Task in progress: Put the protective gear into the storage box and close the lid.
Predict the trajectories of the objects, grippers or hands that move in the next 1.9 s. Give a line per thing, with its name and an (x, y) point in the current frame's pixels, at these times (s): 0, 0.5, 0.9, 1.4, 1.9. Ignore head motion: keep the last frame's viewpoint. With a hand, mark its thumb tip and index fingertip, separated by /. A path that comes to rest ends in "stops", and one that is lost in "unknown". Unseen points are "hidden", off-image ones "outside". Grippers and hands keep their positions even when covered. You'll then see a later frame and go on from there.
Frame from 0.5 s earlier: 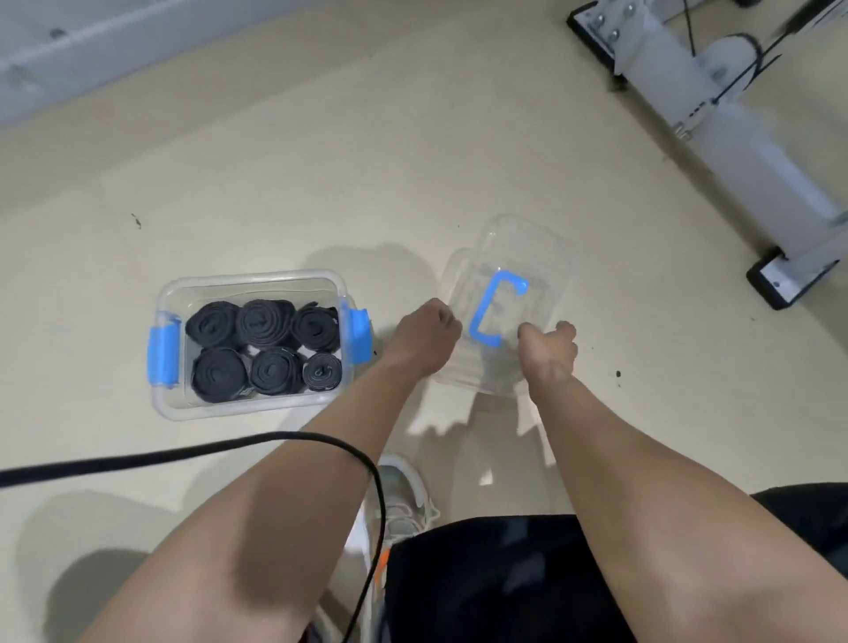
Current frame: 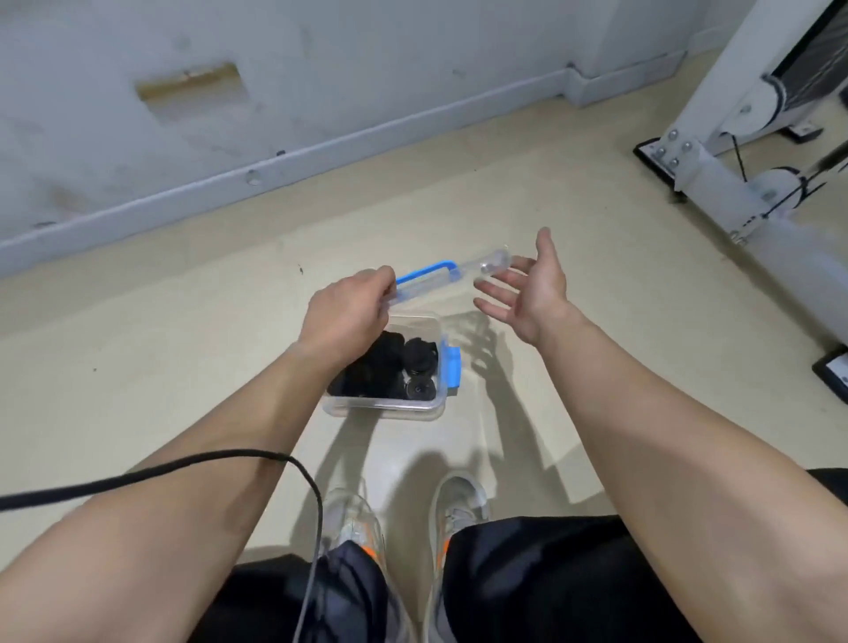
clear plastic lid with blue handle: (431, 280) (377, 349) (378, 356) (374, 349) (338, 329)
clear storage box with blue latches holding black wraps: (387, 369) (387, 369) (378, 366) (376, 357) (341, 337)
left hand: (379, 299)/(386, 294) (338, 397)/(309, 335) (316, 358)/(305, 369) (312, 360)/(279, 364) (280, 351)/(278, 353)
right hand: (529, 232)/(498, 259) (432, 357)/(438, 358) (434, 365)/(432, 368) (426, 347)/(445, 346) (398, 318)/(400, 323)

